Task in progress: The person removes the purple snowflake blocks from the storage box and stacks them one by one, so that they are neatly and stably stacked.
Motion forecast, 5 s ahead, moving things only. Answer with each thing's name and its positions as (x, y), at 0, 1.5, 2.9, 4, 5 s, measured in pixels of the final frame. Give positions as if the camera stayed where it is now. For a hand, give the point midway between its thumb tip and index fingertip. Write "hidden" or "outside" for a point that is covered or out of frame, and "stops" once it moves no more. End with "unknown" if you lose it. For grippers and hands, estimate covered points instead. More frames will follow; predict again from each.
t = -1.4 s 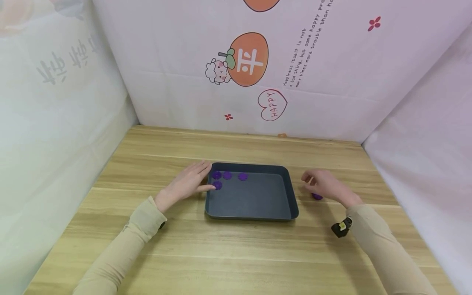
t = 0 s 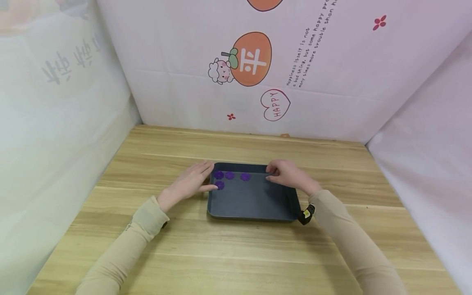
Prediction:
right hand: (272, 176) (253, 177) stops

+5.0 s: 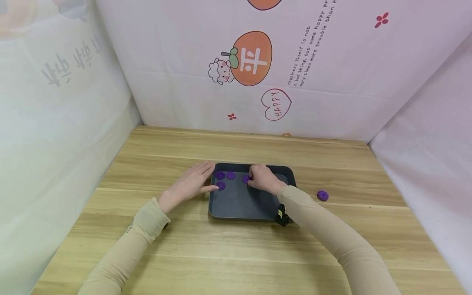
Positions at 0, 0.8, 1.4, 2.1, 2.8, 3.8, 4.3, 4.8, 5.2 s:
purple snowflake block: (246, 179) (254, 181) (263, 180) (278, 179) (302, 180) (322, 193) stops
right hand: (254, 181) (261, 181) (271, 181) (287, 181) (310, 183) (332, 196) stops

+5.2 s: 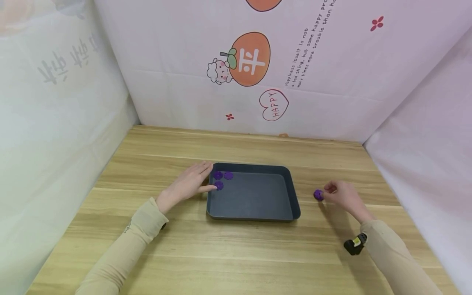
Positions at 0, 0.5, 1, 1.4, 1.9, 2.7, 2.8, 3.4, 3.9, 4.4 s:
right hand: (327, 193) (318, 183) (302, 177) (285, 176) (268, 174) (251, 177) (249, 177) (239, 177) (236, 176) (234, 177)

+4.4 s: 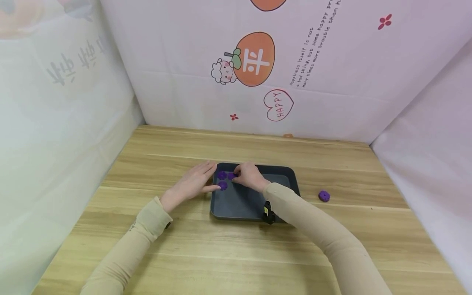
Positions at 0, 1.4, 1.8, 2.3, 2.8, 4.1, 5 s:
purple snowflake block: (232, 175) (232, 179) (237, 180) (237, 180) (236, 181) (239, 181) (269, 180)
right hand: (237, 177) (240, 182) (244, 183) (243, 182) (243, 183) (246, 183) (275, 181)

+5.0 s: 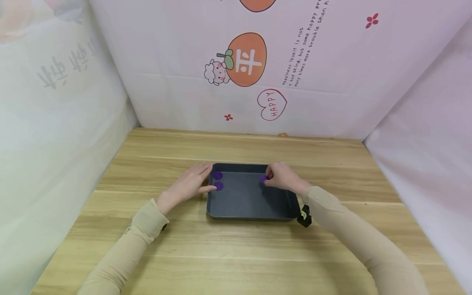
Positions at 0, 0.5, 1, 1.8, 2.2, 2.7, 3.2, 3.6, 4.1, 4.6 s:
purple snowflake block: (264, 179) (279, 177) (296, 177) (318, 189) stops
right hand: (270, 180) (286, 179) (303, 180) (324, 192) (325, 192) (321, 185) (309, 179) (294, 179) (276, 180) (257, 180)

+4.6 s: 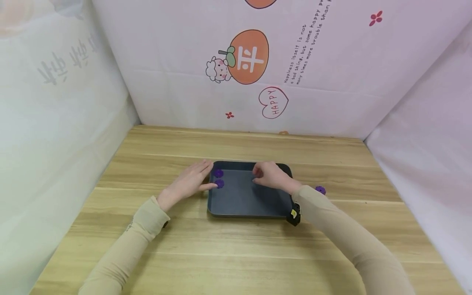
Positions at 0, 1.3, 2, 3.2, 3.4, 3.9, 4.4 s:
purple snowflake block: (220, 184) (220, 184) (219, 184) (221, 185) (221, 185) (222, 185) (234, 184)
right hand: (258, 178) (228, 181) (223, 183) (227, 185) (228, 185) (229, 186) (241, 184)

